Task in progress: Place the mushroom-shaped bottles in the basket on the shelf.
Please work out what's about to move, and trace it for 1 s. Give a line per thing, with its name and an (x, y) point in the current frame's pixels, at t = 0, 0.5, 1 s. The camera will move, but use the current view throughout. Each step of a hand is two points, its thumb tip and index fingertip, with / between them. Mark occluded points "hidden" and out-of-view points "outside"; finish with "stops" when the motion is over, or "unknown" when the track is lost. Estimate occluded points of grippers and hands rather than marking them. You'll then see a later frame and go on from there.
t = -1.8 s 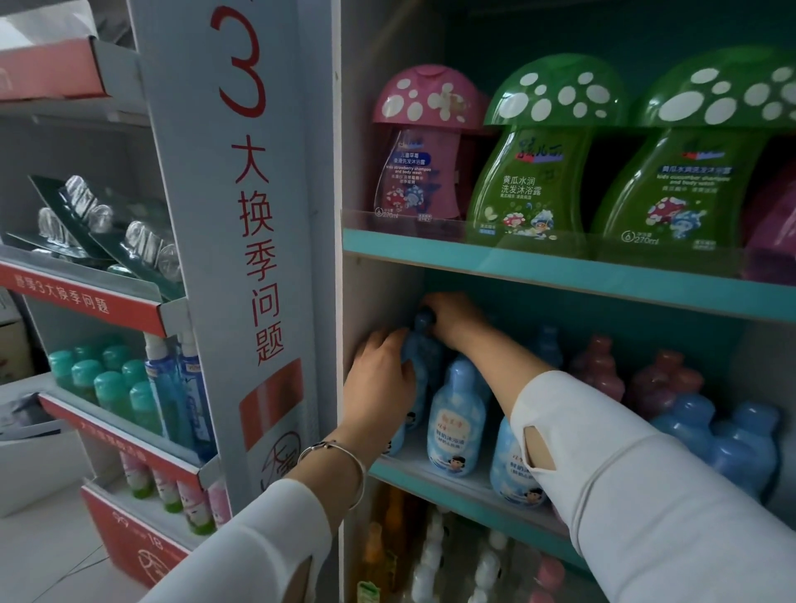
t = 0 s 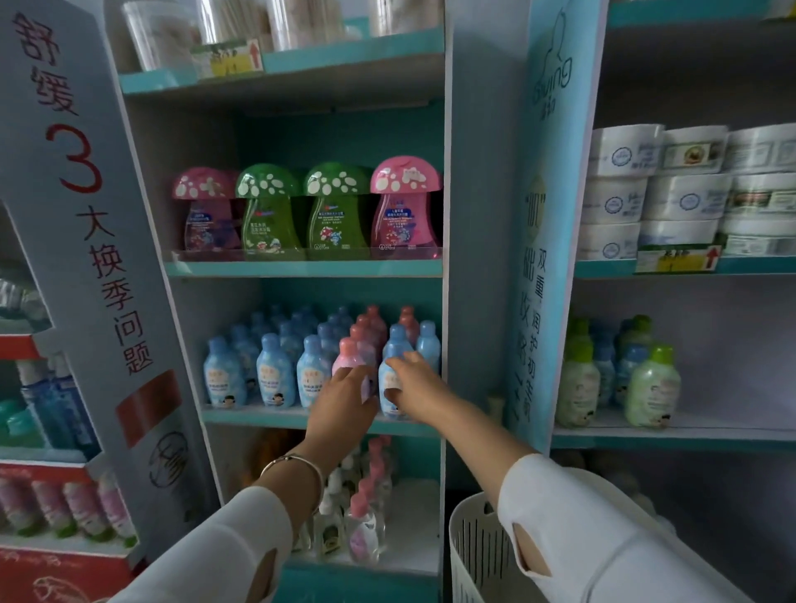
left hand: (372, 391)/(371, 361) (386, 375)/(386, 337) (391, 388)/(395, 344)
right hand: (390, 386)/(386, 359) (392, 364)/(391, 336) (400, 377)/(401, 336)

